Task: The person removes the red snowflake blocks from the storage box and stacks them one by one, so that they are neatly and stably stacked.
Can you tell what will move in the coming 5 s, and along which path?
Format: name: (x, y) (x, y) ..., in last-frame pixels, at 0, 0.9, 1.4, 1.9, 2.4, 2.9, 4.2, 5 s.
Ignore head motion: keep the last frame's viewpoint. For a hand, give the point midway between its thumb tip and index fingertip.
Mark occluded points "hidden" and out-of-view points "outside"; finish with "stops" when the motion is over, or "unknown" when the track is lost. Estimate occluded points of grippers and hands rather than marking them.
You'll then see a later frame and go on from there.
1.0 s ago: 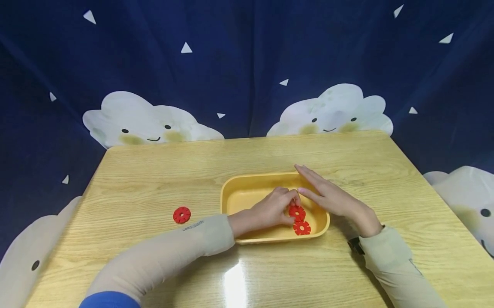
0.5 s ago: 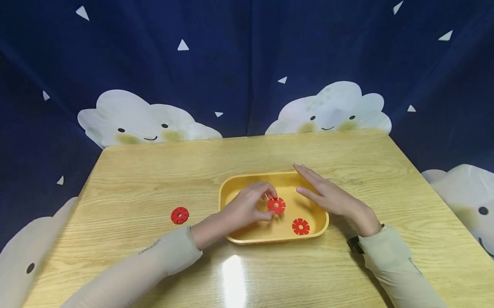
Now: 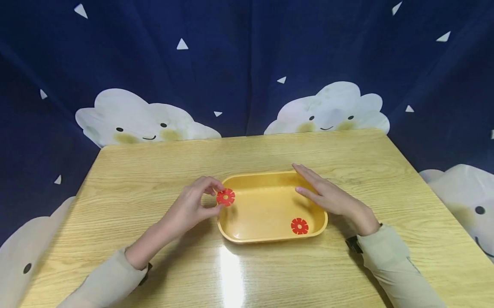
red snowflake block: (225, 198) (177, 213) stops
left hand: (224, 199) (177, 214) (177, 215) (205, 206) (264, 210) (297, 220) (297, 223) (299, 225)

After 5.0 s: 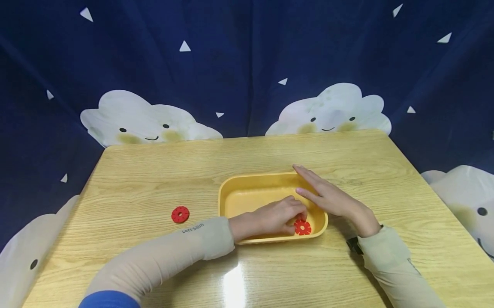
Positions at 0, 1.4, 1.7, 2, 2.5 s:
red snowflake block: (303, 228) (260, 208) (226, 202) (194, 200) (179, 212)
left hand: (301, 225) (256, 207) (222, 201) (189, 202) (174, 213)

